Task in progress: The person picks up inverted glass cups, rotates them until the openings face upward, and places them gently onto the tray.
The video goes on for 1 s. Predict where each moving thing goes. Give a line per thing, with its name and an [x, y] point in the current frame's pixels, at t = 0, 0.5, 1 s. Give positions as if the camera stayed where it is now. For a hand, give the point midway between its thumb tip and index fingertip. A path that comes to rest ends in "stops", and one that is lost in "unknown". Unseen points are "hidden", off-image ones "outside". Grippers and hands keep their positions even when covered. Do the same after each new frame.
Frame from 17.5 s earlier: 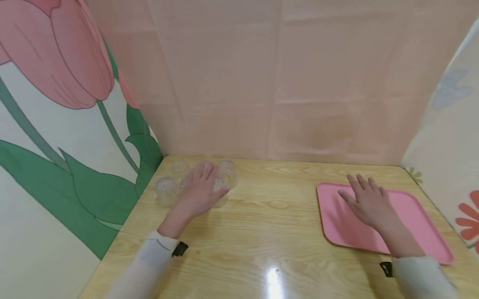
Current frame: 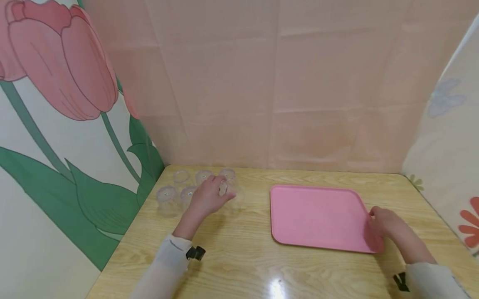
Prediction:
clear glass cup: [229, 194] [233, 192] [238, 190]

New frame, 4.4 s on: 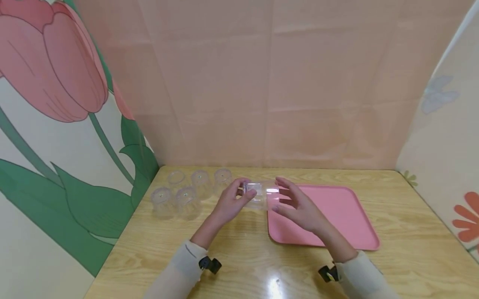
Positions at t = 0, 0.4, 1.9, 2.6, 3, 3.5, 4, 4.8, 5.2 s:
clear glass cup: [261, 196] [266, 195] [267, 198] [270, 199] [273, 197] [277, 198] [283, 199] [298, 201] [306, 202]
left hand: [262, 186] [266, 186] [269, 189] [270, 189] [269, 189] [268, 189] [261, 188] [247, 187] [241, 190]
right hand: [283, 192] [285, 192] [283, 193] [286, 192] [290, 190] [293, 189] [296, 191] [309, 193] [316, 195]

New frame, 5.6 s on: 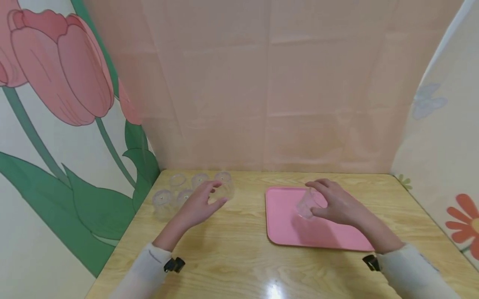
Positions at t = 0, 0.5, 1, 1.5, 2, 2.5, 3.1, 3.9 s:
clear glass cup: [310, 203] [315, 204] [319, 205] [325, 205] [330, 203] [335, 202] [337, 199] [340, 195]
left hand: [233, 191] [224, 191] [219, 192] [213, 192] [210, 194] [207, 195] stops
right hand: [318, 197] [322, 198] [328, 198] [331, 197] [337, 195] [341, 194] [343, 190] [347, 186]

